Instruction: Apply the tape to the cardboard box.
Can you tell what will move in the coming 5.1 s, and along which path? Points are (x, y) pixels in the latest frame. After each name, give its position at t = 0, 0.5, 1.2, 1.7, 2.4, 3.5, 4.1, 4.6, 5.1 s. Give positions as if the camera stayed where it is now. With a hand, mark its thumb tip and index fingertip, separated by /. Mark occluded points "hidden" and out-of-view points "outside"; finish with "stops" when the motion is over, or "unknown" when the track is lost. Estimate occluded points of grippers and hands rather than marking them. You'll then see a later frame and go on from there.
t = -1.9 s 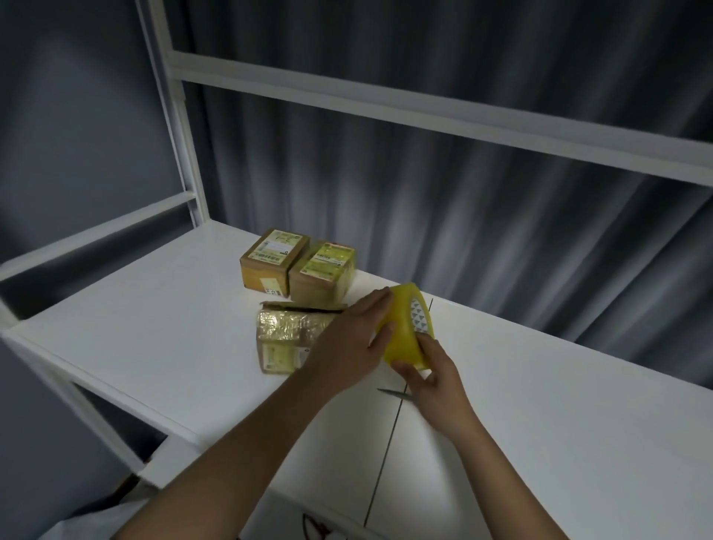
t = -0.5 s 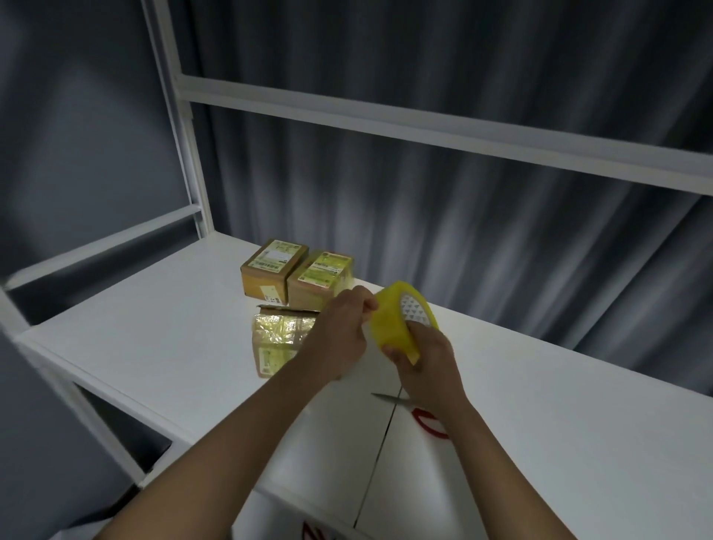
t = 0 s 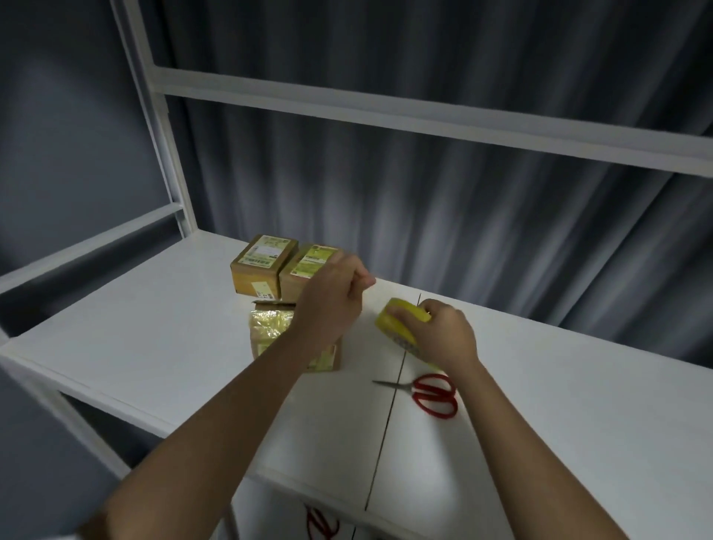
yellow tape roll: (403, 326) (382, 354) (389, 329) (398, 332) (327, 284) (327, 294) stops
left hand: (366, 271)/(361, 280) (314, 275)/(311, 281) (300, 324)/(282, 290) (306, 326)/(295, 285) (209, 269)/(205, 279) (249, 302)/(249, 315) (252, 307)/(249, 319) (263, 317)/(252, 342) (274, 301)/(276, 283)
right hand: (391, 304)/(421, 328) (382, 308)/(389, 339) (351, 292)/(373, 297) (362, 297)/(382, 302) (280, 259)/(319, 265) (305, 253)/(322, 272) (303, 252)/(324, 276) (298, 254)/(324, 278) (300, 249)/(319, 273)

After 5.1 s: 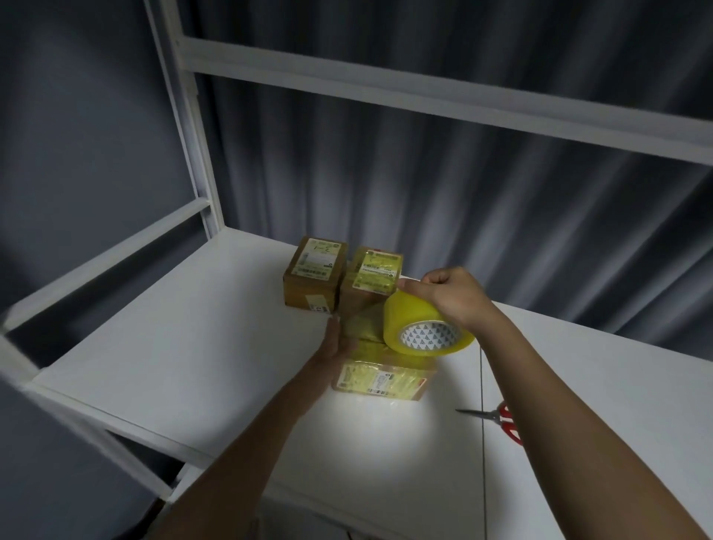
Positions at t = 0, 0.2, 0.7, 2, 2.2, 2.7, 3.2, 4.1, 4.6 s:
yellow tape roll: (427, 326) (431, 325) (490, 343) (488, 378) (486, 374) (486, 374) (498, 366) (496, 382) (467, 357)
taped cardboard box: (383, 364) (383, 366) (386, 360) (392, 362) (388, 360) (398, 361) (402, 360) (376, 346) (346, 342)
left hand: (361, 331)/(351, 304) (388, 363)/(381, 303) (378, 365)/(369, 322) (411, 336)/(398, 304) (438, 342)/(415, 322) (411, 342)/(389, 299) (433, 377)/(411, 310) (401, 389)/(387, 305) (369, 408)/(354, 328)
right hand: (398, 274)/(413, 298) (403, 275)/(416, 297) (438, 311)/(468, 312) (434, 341)/(459, 344) (429, 339)/(458, 346) (432, 338)/(452, 337) (491, 340)/(483, 344) (452, 347)/(459, 351) (446, 354)/(449, 342)

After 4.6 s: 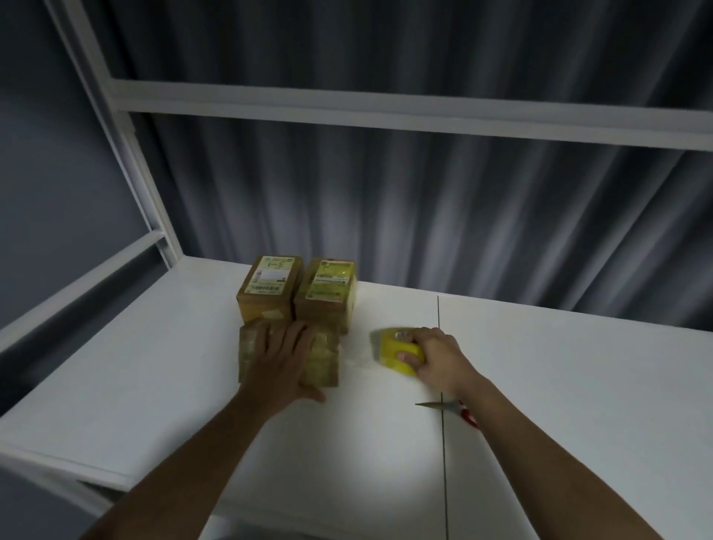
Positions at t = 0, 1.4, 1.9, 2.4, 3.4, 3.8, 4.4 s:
yellow tape roll: (404, 352) (404, 370) stops
taped cardboard box: (291, 354) (296, 368) (301, 358) (298, 361) (285, 380) stops
red-handled scissors: (458, 409) (424, 377) (393, 375) (390, 393) (418, 440) stops
left hand: (325, 416)/(305, 340) (324, 421)/(320, 377) (311, 420)/(325, 368) (309, 414)/(317, 367) (293, 368)/(288, 336) (300, 366)/(292, 341) (285, 354)/(283, 336)
right hand: (395, 353)/(402, 340) (427, 380)/(434, 353) (401, 370)/(379, 336) (407, 369)/(409, 374) (360, 353)/(359, 354) (359, 345)/(363, 353) (354, 340)/(351, 337)

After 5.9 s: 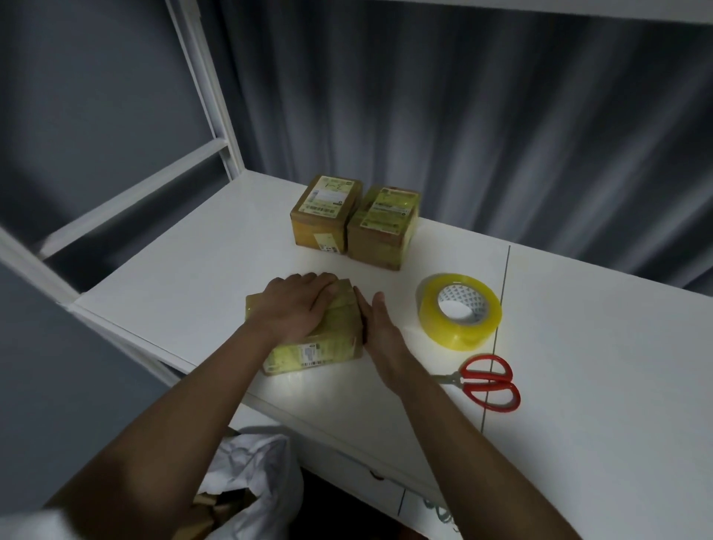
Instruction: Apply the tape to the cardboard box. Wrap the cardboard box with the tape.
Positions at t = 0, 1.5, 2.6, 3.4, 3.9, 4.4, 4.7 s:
yellow tape roll: (460, 311) (460, 311) (460, 311) (479, 281) (474, 268) (466, 245) (460, 245)
taped cardboard box: (309, 328) (300, 334) (293, 335) (376, 336) stops
left hand: (332, 285)/(337, 280) (328, 283)/(334, 281) (262, 311)/(242, 280) (433, 272)/(443, 233) (441, 271)/(439, 246) (440, 245)/(417, 230) (419, 242)/(403, 227)
right hand: (372, 291)/(345, 290) (364, 304)/(364, 312) (350, 287)/(353, 262) (480, 318)/(487, 284) (468, 305)/(481, 273) (456, 285)/(472, 251) (448, 283)/(460, 248)

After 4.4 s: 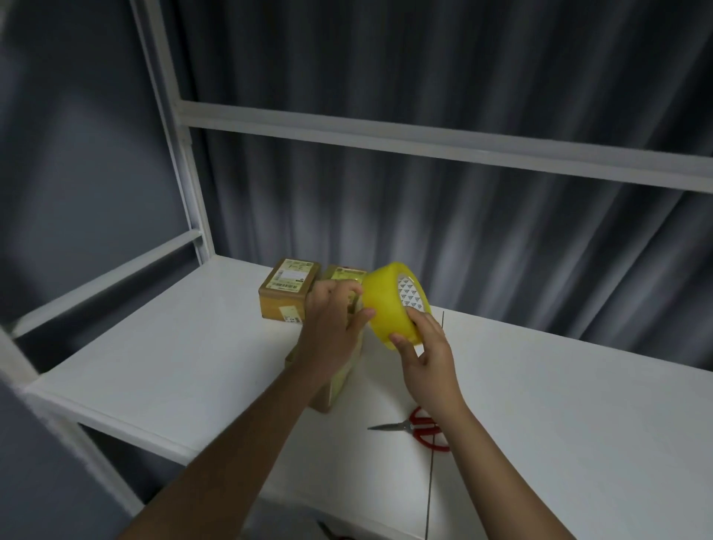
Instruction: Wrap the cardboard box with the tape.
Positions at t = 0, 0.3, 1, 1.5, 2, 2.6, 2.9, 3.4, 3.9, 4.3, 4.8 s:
left hand: (375, 303)/(360, 294) (362, 303)/(350, 293) (353, 310)/(344, 299) (353, 300)/(345, 291) (341, 290)/(339, 296) (353, 310)/(343, 310) (357, 285)/(355, 280) (355, 290)/(353, 294) (352, 291)/(348, 289) (356, 285)/(354, 283) (354, 277)/(350, 284)
right hand: (390, 333)/(401, 308) (385, 331)/(392, 306) (379, 335)/(387, 305) (375, 329)/(390, 301) (377, 331)/(386, 301) (378, 335)/(383, 302) (383, 328)/(395, 303) (381, 325)/(391, 299) (379, 328)/(393, 299) (384, 322)/(398, 301) (389, 325)/(400, 302)

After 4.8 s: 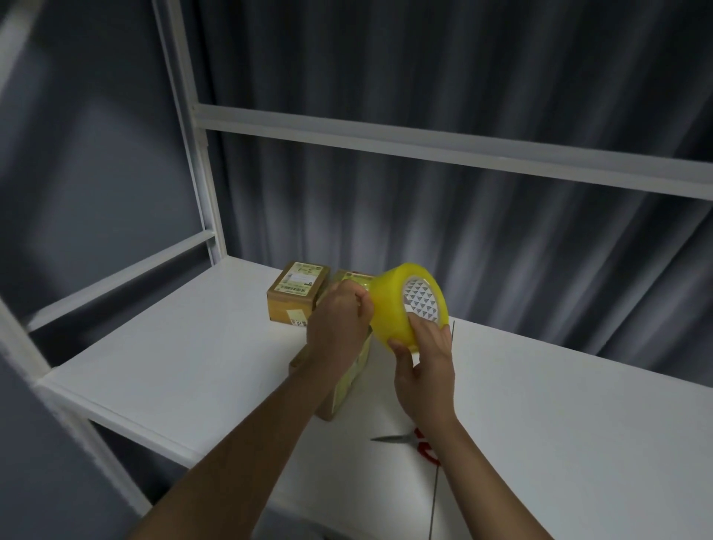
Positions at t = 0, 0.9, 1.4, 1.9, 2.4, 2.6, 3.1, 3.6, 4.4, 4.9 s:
yellow tape roll: (409, 306) (409, 310) (413, 304) (417, 307) (404, 319) (406, 323) (411, 365) (420, 371) (402, 359) (406, 360)
left hand: (361, 284)/(357, 290) (369, 294)/(371, 292) (363, 292)/(367, 294) (358, 291)/(360, 302) (385, 294)/(372, 300) (381, 286)/(370, 299) (379, 286)/(371, 298) (339, 290)/(336, 297) (312, 300)/(310, 302) (315, 304)/(313, 306)
right hand: (395, 334)/(408, 311) (401, 336)/(412, 315) (400, 337)/(407, 317) (399, 341)/(398, 325) (393, 337)/(409, 320) (387, 336)/(407, 315) (400, 324)/(423, 356) (396, 329)/(422, 359) (367, 323)/(396, 336) (372, 324)/(400, 337)

